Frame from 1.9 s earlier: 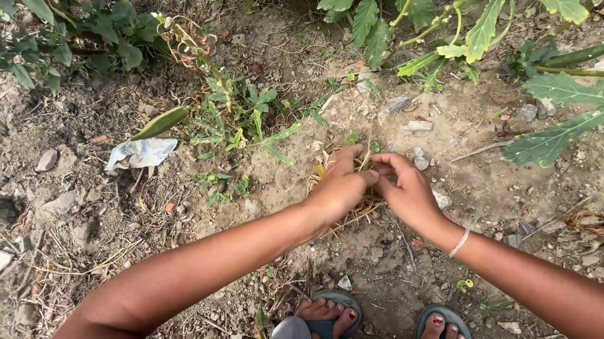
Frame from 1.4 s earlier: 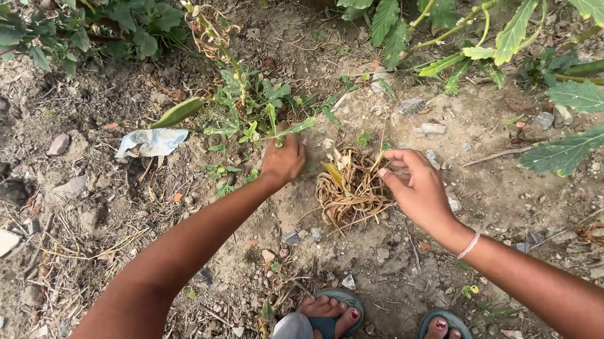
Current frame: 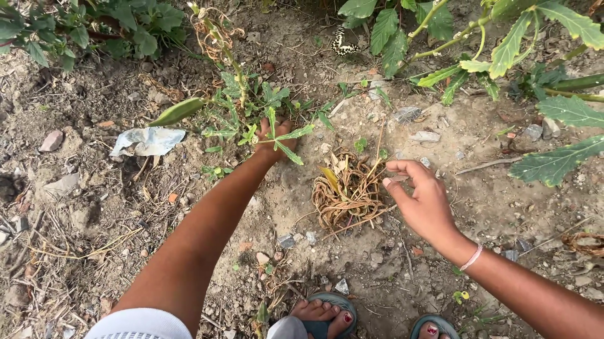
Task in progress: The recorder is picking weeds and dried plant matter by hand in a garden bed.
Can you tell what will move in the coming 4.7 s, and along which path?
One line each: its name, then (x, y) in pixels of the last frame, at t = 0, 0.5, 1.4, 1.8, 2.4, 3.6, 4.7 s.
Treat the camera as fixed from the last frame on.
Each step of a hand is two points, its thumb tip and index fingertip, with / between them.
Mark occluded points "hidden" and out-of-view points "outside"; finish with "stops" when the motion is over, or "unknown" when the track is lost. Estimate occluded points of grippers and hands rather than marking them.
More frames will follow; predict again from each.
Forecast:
left hand: (293, 138)/(288, 128) (302, 123)/(289, 124) (371, 178)/(372, 168) (327, 188)/(320, 190) (240, 119)/(236, 120) (302, 201)/(317, 177) (242, 144)/(240, 156)
right hand: (387, 182)/(389, 166) (389, 180)/(391, 165) (403, 182)/(405, 169) (404, 183)/(404, 170) (403, 185)/(399, 175) (397, 183)/(394, 172) (395, 192)/(391, 182)

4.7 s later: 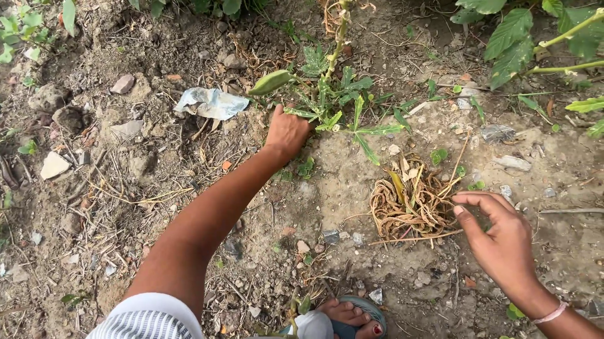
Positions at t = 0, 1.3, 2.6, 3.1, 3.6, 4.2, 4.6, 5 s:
tangled bundle of dried stems: (412, 203) (404, 196) (444, 159) (441, 149) (401, 165) (387, 150) stops
left hand: (294, 127)/(290, 138) (372, 194)/(353, 185) (447, 150)/(440, 133) (468, 174)/(440, 128) (409, 174)/(387, 160) (395, 158)/(376, 150) (390, 158)/(373, 150) (390, 157)/(371, 150)
right hand: (460, 211)/(457, 200) (420, 216)/(454, 184) (420, 189)/(446, 136) (419, 190)/(450, 129) (466, 168)/(453, 142) (430, 204)/(433, 197) (477, 206)/(479, 201) (449, 199)/(445, 194)

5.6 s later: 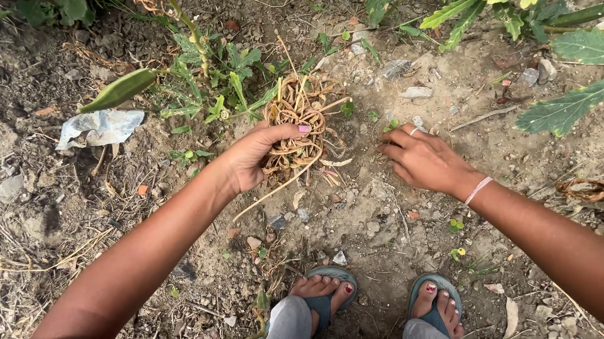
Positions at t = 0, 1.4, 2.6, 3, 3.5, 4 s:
tangled bundle of dried stems: (296, 126) (283, 117) (280, 117) (278, 118) (282, 119) (276, 114)
left hand: (305, 133)/(295, 128) (290, 123)/(288, 122) (287, 124)/(288, 126) (284, 127)/(285, 129) (290, 124)/(288, 126) (283, 121)/(273, 114)
right hand: (396, 164)/(384, 150) (339, 166)/(335, 153) (331, 168)/(314, 155) (340, 170)/(325, 164) (334, 175)/(343, 177) (345, 147)/(340, 140)

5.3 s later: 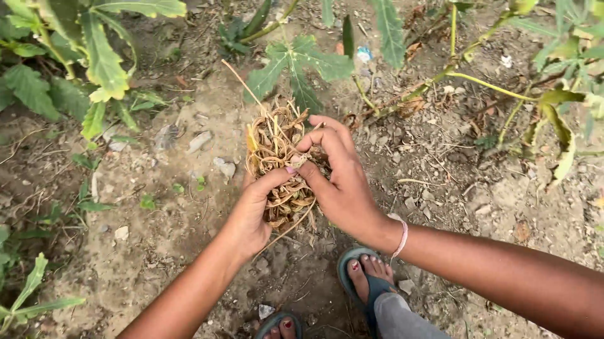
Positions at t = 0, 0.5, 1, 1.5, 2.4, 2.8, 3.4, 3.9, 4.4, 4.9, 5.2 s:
tangled bundle of dried stems: (281, 165) (368, 195) (323, 196) (294, 183) (302, 175) (296, 174) (302, 166) (272, 176) (295, 165) (302, 162) (295, 171)
clump of withered brown leaves: (353, 121) (353, 121) (353, 121) (353, 121) (352, 130) (342, 169) (415, 162) (423, 108) (421, 84) (418, 107) (435, 68)
left hand: (289, 171)/(292, 160) (391, 204)/(383, 188) (333, 208)/(319, 208) (305, 189)/(268, 189) (310, 179)/(297, 183) (304, 180)/(285, 182) (311, 171)/(305, 174) (278, 178)/(263, 182) (307, 163)/(289, 173) (314, 162)/(301, 168) (306, 185)/(294, 173)
right hand: (304, 165)/(304, 147) (412, 193)/(390, 183) (459, 126)/(458, 121) (433, 99)/(435, 96) (421, 87)/(420, 86) (390, 146)/(388, 147) (466, 113)/(461, 111) (446, 48)/(446, 42) (463, 22)/(469, 23) (440, 75)/(445, 71) (453, 10)/(460, 6)

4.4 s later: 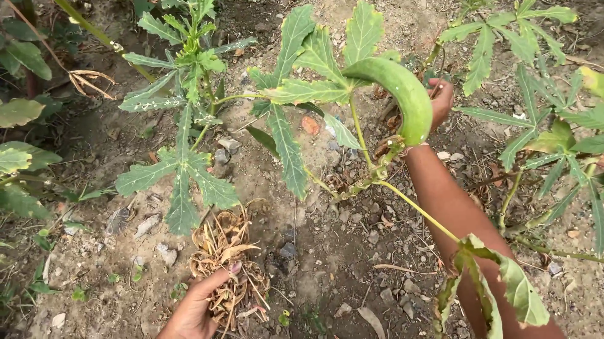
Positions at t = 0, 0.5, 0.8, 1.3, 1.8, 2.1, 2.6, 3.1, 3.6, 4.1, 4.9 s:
tangled bundle of dried stems: (226, 264) (231, 263) (228, 269) (233, 267) (238, 268) (240, 267) (237, 265) (236, 266) (238, 268) (246, 254) (246, 254)
clump of withered brown leaves: (389, 147) (391, 169) (395, 133) (379, 139) (437, 166) (434, 165) (406, 174) (407, 132) (407, 149) (416, 201) (388, 201)
left hand: (230, 268)/(228, 267) (235, 269)/(239, 263) (235, 290)/(231, 269) (233, 273)/(236, 271) (238, 283)/(240, 272) (239, 281)/(243, 273) (237, 274)/(240, 273) (237, 281)/(238, 273) (239, 273)/(237, 274) (248, 259)/(254, 260) (250, 261)/(256, 262)
right hand: (422, 82)/(429, 83) (409, 136)/(416, 131) (401, 76)/(408, 71) (389, 103)/(391, 102) (454, 86)/(452, 86) (453, 59)/(457, 56) (421, 135)/(420, 132) (420, 106)/(427, 96) (416, 120)/(419, 121) (437, 150)/(431, 150) (389, 156)/(395, 159)

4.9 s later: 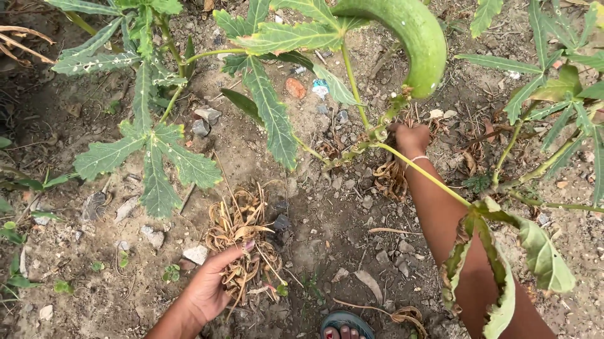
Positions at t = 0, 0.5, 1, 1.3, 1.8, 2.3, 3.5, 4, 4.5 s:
tangled bundle of dried stems: (240, 240) (244, 237) (245, 237) (243, 234) (245, 234) (247, 233) (251, 232) (250, 224) (254, 218)
clump of withered brown leaves: (391, 176) (360, 165) (346, 162) (358, 170) (358, 175) (356, 175) (389, 174) (410, 167) (408, 164)
left hand: (243, 248)/(251, 247) (245, 243)/(254, 241) (247, 241)/(256, 239) (247, 238)/(256, 235) (250, 240)/(260, 235) (252, 239)/(261, 235) (254, 237)/(264, 233) (252, 230)/(255, 230) (257, 221)/(260, 221)
right hand: (391, 126)/(398, 129) (338, 125)/(347, 123) (326, 131)/(347, 120) (347, 116)/(349, 117) (323, 145)/(331, 131) (321, 145)/(327, 141) (429, 134)/(425, 135) (423, 120)/(438, 126) (428, 122)/(434, 123)

